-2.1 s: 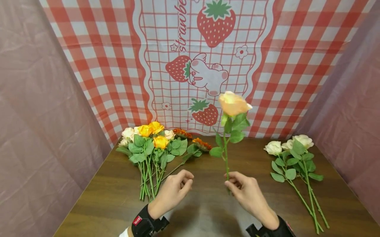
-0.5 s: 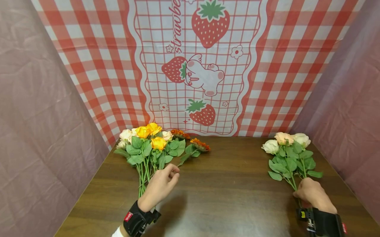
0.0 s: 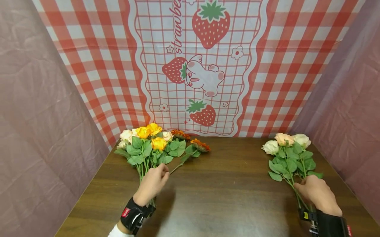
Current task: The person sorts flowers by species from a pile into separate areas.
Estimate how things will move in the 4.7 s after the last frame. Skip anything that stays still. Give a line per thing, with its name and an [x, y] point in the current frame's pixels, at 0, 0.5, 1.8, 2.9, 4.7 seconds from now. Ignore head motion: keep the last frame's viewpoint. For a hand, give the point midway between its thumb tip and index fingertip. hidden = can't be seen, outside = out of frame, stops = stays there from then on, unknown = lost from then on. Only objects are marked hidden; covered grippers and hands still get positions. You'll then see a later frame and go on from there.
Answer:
orange sunflower: [182, 162] [182, 162] [183, 156] [180, 138] hidden
right hand: [300, 190] [289, 175] [284, 174] [269, 173] unknown

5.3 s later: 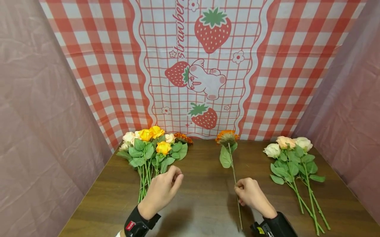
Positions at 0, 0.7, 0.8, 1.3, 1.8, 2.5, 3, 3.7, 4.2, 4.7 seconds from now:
orange sunflower: [232, 163] [236, 171] stops
pale peach rose: [165, 159] [165, 159] [165, 159] [165, 159] [165, 159] [165, 159] [165, 159] [167, 155] [170, 146] [188, 144]
left hand: [186, 175] [181, 173] [181, 173] [181, 174] [159, 170] [162, 184] [161, 187] [163, 188] [166, 182] [180, 183]
right hand: [238, 189] [244, 194] [244, 194] [244, 195] [241, 185] [237, 182] [236, 184] [236, 183] [234, 183] [225, 189]

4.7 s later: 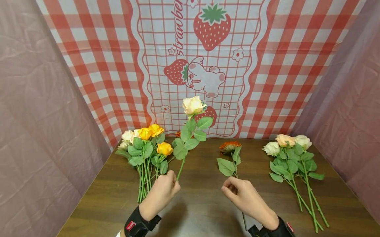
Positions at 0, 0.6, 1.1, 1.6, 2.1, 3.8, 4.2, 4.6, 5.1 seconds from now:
pale peach rose: [188, 143] [220, 155] [226, 162] [280, 142] [310, 150] hidden hidden hidden [300, 161]
left hand: [179, 182] [204, 201] [212, 206] [207, 195] [199, 185] [187, 174] [187, 175] [185, 173] [166, 172]
right hand: [225, 188] [213, 193] [215, 194] [251, 173] [302, 181] unknown

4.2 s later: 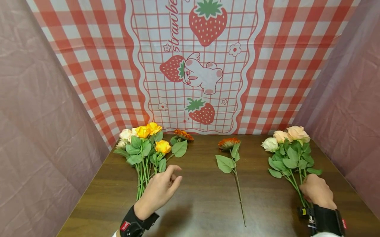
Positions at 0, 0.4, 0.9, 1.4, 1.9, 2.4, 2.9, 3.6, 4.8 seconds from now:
yellow-orange rose: [144, 155] [144, 155] [144, 155] [144, 155] [144, 155] [145, 145] [148, 137] [189, 147] [212, 148]
left hand: [185, 173] [183, 172] [164, 171] [155, 182] [149, 179] [151, 171] [161, 166] [195, 190] [206, 195]

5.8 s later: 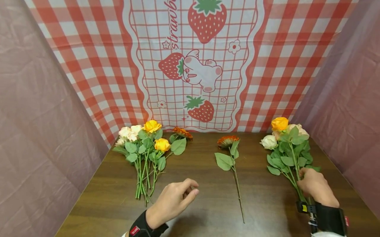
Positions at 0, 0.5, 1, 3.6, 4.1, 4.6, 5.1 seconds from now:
yellow-orange rose: [291, 150] [288, 151] [285, 153] hidden hidden [287, 155] [285, 155]
left hand: [202, 189] [202, 190] [202, 191] [201, 194] [201, 193] [194, 187] [149, 169]

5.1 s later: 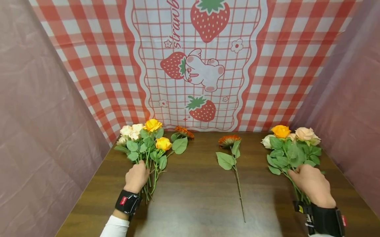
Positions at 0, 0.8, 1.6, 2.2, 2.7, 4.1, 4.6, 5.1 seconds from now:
yellow-orange rose: [149, 148] [147, 144] [202, 148] [255, 151] [302, 152] [297, 157] stops
small yellow rose: [159, 162] [159, 162] [159, 162] [159, 162] [159, 162] [159, 162] [156, 161] [170, 153]
left hand: [150, 168] [149, 167] [198, 184] [198, 192] [176, 190] [162, 173] [156, 180] [172, 180]
right hand: [294, 176] [266, 169] [203, 179] [249, 173] [305, 177] [257, 168] [230, 180] [201, 187]

